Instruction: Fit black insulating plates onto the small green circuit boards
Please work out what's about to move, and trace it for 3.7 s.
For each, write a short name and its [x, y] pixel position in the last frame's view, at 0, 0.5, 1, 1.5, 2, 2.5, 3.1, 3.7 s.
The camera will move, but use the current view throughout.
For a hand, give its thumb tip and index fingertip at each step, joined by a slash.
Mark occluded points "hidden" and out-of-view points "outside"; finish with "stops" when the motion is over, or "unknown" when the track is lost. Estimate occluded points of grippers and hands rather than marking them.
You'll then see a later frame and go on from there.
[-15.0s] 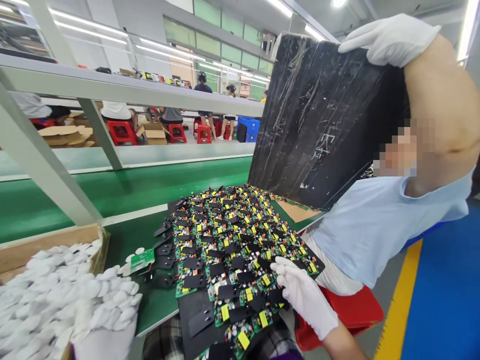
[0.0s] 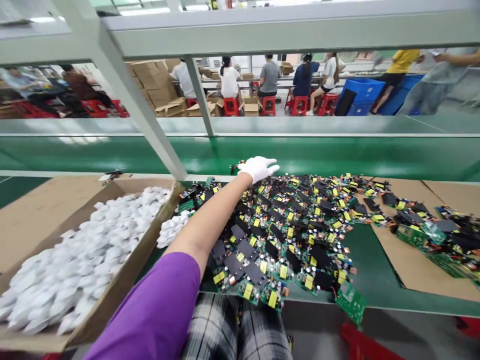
green circuit board with white label: [350, 301] [350, 301] [350, 301] [350, 301] [350, 301] [350, 301] [350, 301] [366, 302]
small circuit board with yellow transformer: hidden hidden [246, 340] [253, 330] [259, 321] [265, 312] hidden hidden
left hand: [276, 168]/[272, 162] [224, 177]/[221, 174] outside outside [262, 344]/[262, 317] [241, 321]/[241, 312] [276, 239]/[267, 219] [284, 308]/[284, 272]

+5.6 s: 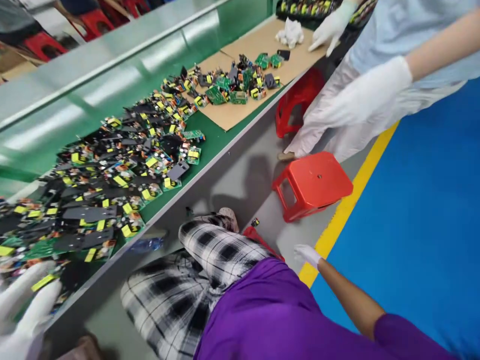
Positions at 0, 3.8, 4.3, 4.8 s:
right hand: [290, 243]/[290, 244] [125, 170]/[134, 161] [107, 202]/[120, 224] [83, 253]/[56, 251]

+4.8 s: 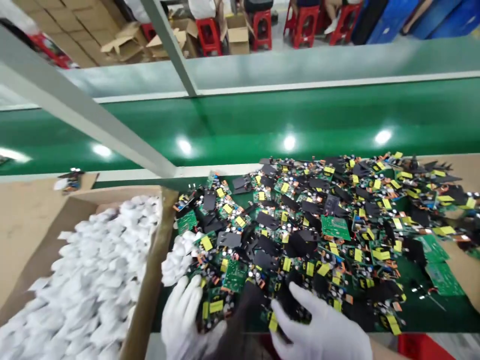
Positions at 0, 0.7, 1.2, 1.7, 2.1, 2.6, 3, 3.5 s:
circuit board with black plate: hidden [227, 332] [227, 332] [227, 332] [227, 332] [227, 332] [224, 327] [225, 358]
circuit board with black plate: hidden hidden hidden hidden [344, 333] [344, 333] [333, 327] [392, 344]
left hand: [213, 314]/[196, 287] [236, 314]/[208, 290] [231, 306]/[207, 285] [235, 306]/[211, 280] [230, 305]/[207, 283] [241, 326]/[227, 304] [235, 321]/[233, 306] [249, 329]/[244, 312]
right hand: [276, 334]/[266, 318] [292, 341]/[285, 334] outside outside unknown

